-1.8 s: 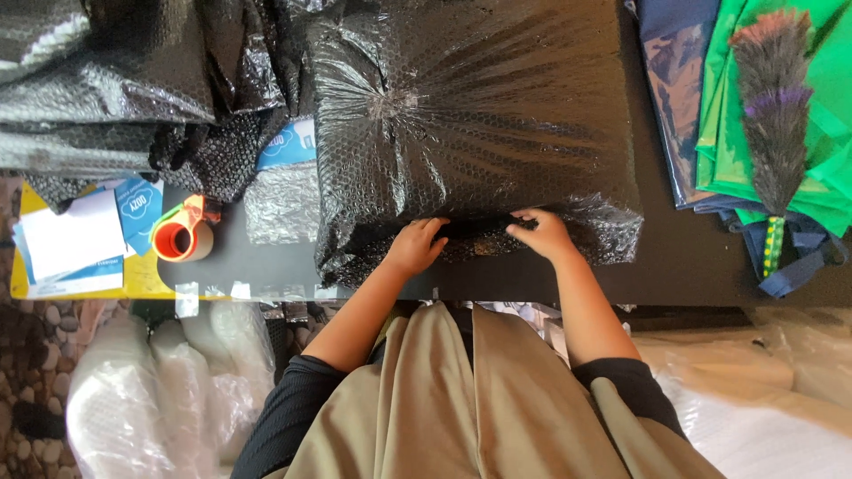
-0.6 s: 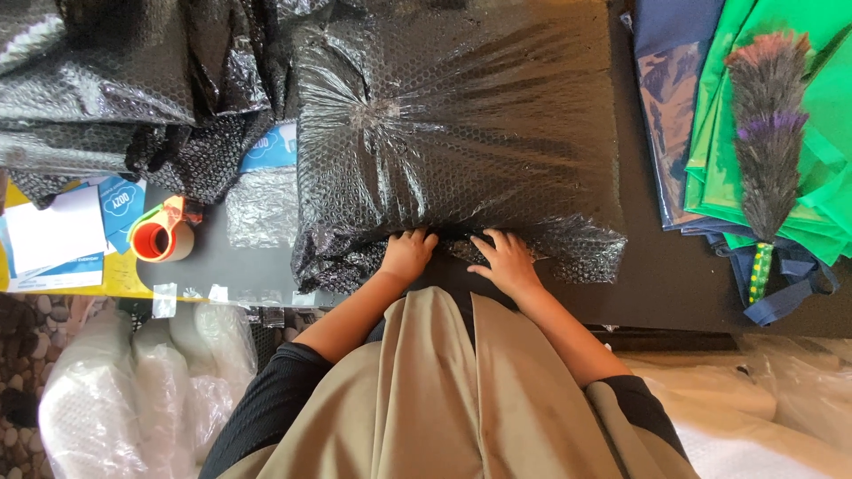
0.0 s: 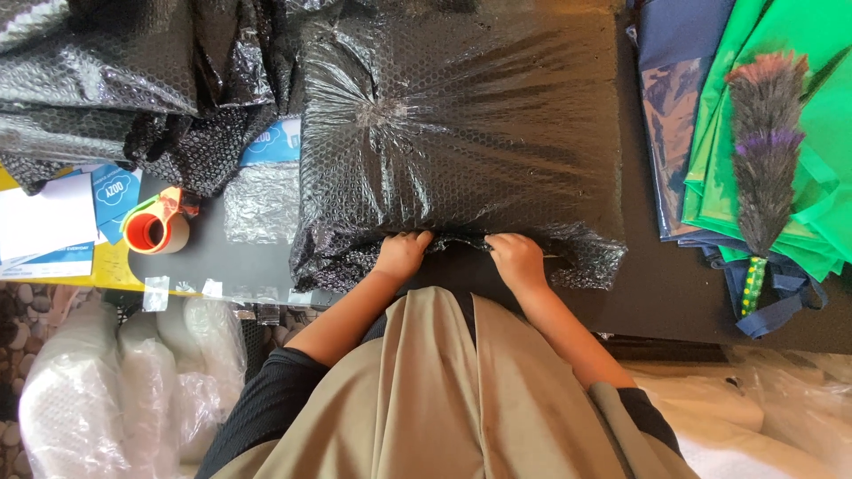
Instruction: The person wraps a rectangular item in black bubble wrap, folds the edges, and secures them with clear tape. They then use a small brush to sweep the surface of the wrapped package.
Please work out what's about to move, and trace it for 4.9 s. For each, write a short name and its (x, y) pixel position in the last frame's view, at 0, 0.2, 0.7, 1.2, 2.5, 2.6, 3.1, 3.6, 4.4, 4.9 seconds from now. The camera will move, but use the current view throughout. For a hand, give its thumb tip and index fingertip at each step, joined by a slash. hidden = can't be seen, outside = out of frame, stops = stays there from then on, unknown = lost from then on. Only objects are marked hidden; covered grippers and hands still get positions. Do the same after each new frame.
clear tape strip: (156, 294) (156, 294) (156, 294) (156, 294) (153, 294) (146, 293) (171, 286) hidden hidden hidden
left hand: (423, 247)/(426, 238) (422, 250)/(428, 238) (452, 235)/(453, 235) (461, 217)/(455, 214) (152, 301)/(160, 300) (138, 301)/(147, 300) (166, 272)/(160, 276) (458, 237)/(451, 232) (454, 222)/(452, 208) (371, 193)/(368, 188)
right hand: (495, 251)/(487, 240) (490, 237)/(488, 240) (492, 229)/(491, 226) (470, 242)/(470, 247) (455, 241)/(452, 223) (455, 241)/(452, 223) (475, 241)/(467, 226) (483, 239)/(480, 226) (471, 216)/(485, 221) (464, 231)/(461, 218)

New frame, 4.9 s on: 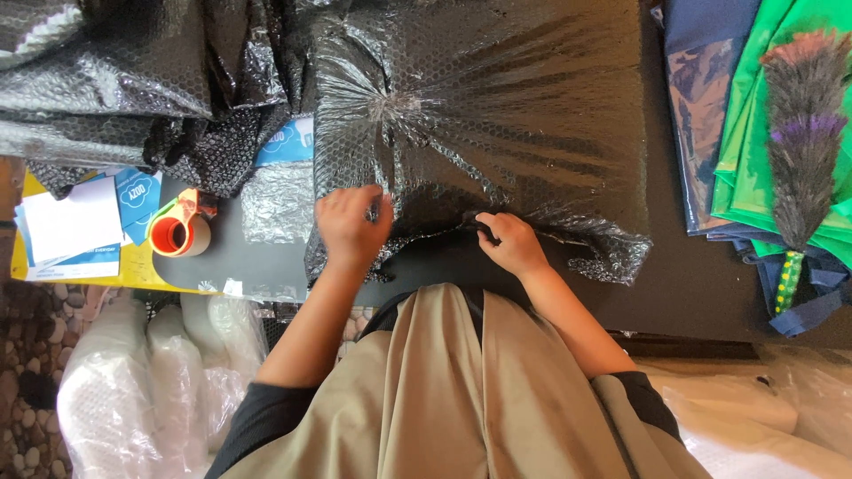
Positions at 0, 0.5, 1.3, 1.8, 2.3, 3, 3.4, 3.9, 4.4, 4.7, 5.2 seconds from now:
left hand: (385, 199)/(382, 194) (331, 266)/(306, 253) (361, 262)/(362, 251) (373, 268)/(368, 259) (356, 265)/(360, 257) (375, 272)/(351, 253) (372, 255)/(371, 248) (374, 256)/(358, 250) (362, 239)/(361, 238) stops
right hand: (480, 233)/(477, 220) (471, 235)/(469, 215) (382, 257)/(389, 264) (371, 254)/(379, 257) (369, 244)/(368, 242) (377, 265)/(378, 260) (369, 253)/(374, 257) (373, 243)/(366, 244) (375, 234)/(383, 228) (369, 238)/(378, 227) (371, 233)/(374, 233)

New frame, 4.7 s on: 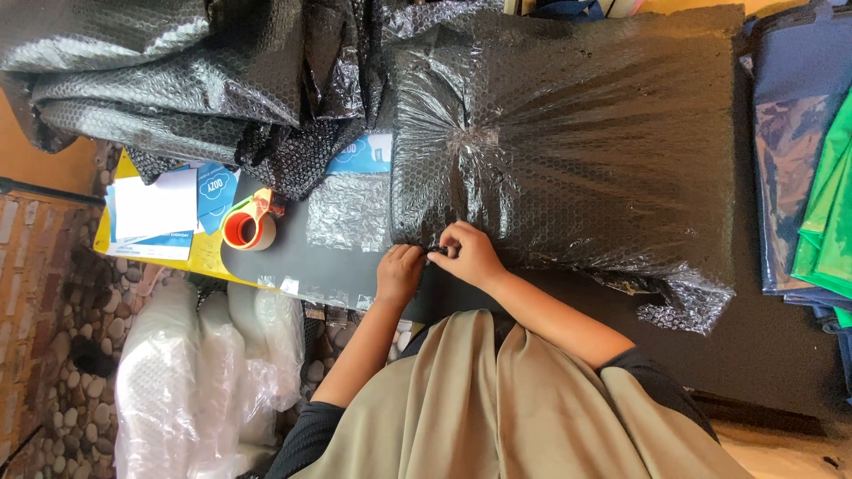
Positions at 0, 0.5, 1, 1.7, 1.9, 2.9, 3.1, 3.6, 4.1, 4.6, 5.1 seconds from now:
black bubble-wrapped package: (563, 145) (560, 147) (545, 157) (556, 153) (558, 150) (565, 145) stops
left hand: (423, 256)/(420, 256) (422, 259)/(419, 256) (256, 316)/(248, 330) (280, 274)/(260, 274) (277, 275)/(265, 280) (238, 312)/(243, 311) (261, 274)/(254, 284) (237, 301)/(260, 297) (272, 327)/(271, 325) (282, 320)/(288, 315) (280, 324)/(283, 322)

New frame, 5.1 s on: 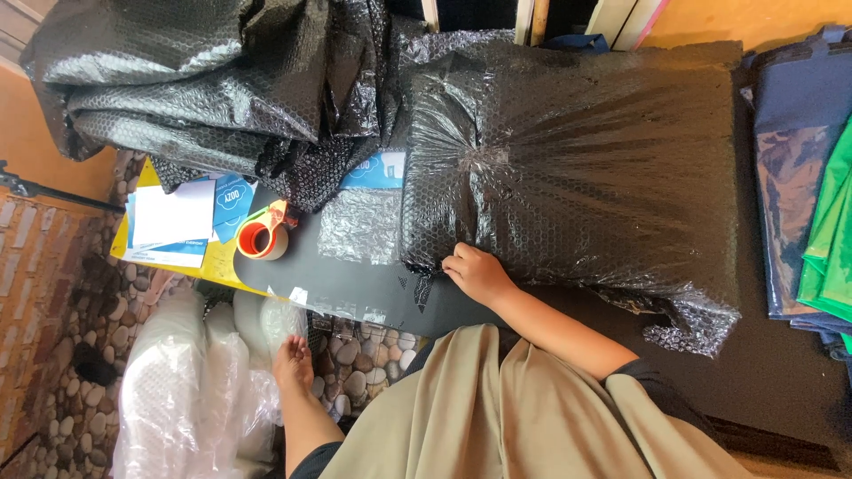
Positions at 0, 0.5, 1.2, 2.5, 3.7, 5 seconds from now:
black bubble-wrapped package: (572, 168) (570, 166) (548, 172) (558, 170) (575, 167) (579, 169)
clear tape strip: (272, 295) (272, 295) (272, 295) (277, 309) (285, 325) (454, 276)
left hand: (288, 335)/(292, 334) (293, 334)/(300, 334) (278, 312)/(265, 320) (275, 311)/(283, 303) (296, 341)/(283, 329) (454, 308)/(453, 305)
right hand: (446, 268)/(449, 270) (446, 267)/(449, 269) (446, 270)/(445, 268) (447, 271)/(446, 269) (446, 266)/(449, 269) (450, 302)/(454, 286)

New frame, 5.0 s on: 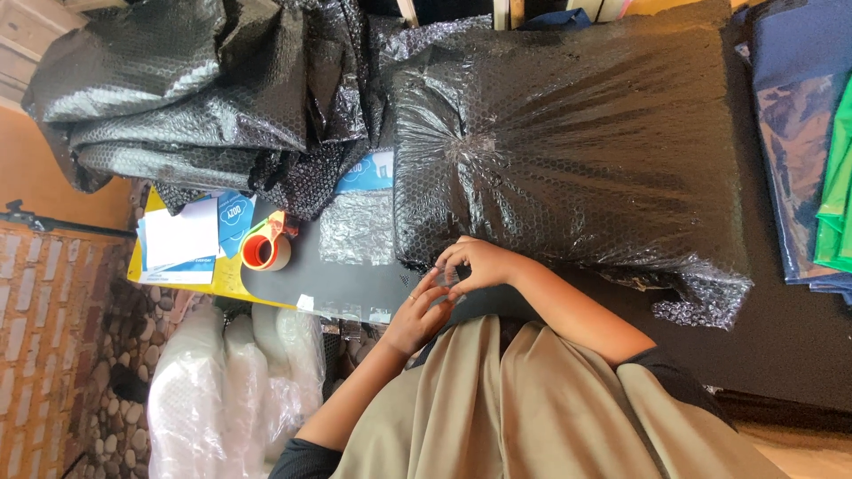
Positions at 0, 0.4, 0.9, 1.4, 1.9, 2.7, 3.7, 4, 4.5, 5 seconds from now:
clear tape strip: (450, 273) (437, 279) (442, 257) (438, 283) (436, 258) (435, 262) (439, 245) (437, 244) (436, 240) hidden
left hand: (453, 305)/(451, 302) (455, 313)/(431, 289) (429, 280)/(428, 276) (426, 265)/(425, 262) (430, 266)/(421, 261) (434, 265)/(430, 267) (433, 250)/(436, 237) (441, 260)/(430, 231) (427, 255)/(419, 222) (478, 259)/(479, 237)
right hand: (448, 299)/(451, 283) (448, 283)/(454, 279) (446, 269)/(450, 265) (449, 284)/(451, 279) (446, 252)/(457, 259) (441, 258)/(439, 259) (447, 239)/(451, 236) (455, 259)/(448, 238) (458, 238)/(461, 202) (733, 333)/(752, 340)

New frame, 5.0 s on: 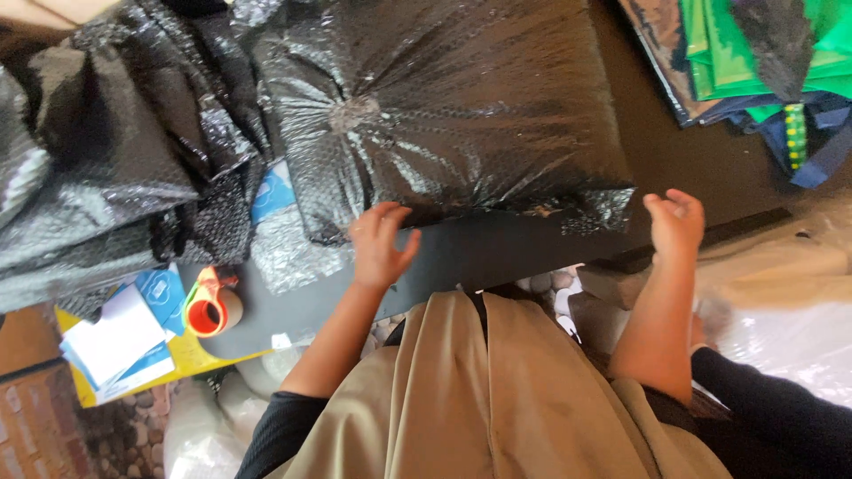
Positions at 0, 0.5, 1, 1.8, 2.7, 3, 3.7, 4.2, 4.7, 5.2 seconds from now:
left hand: (415, 231)/(406, 211) (539, 243)/(579, 206) (554, 224)/(554, 225) (554, 204)/(568, 187) (559, 206)/(569, 186) (535, 234)/(538, 218) (290, 378)/(294, 377) (289, 350)/(289, 345) (295, 355)/(299, 354) (287, 376)/(292, 369)
right hand: (652, 195)/(669, 193) (608, 208)/(616, 201) (601, 221)/(585, 188) (586, 200)/(589, 196) (595, 186)/(596, 167) (594, 186)/(590, 173) (593, 171)/(584, 165) (595, 170)/(587, 165) stops

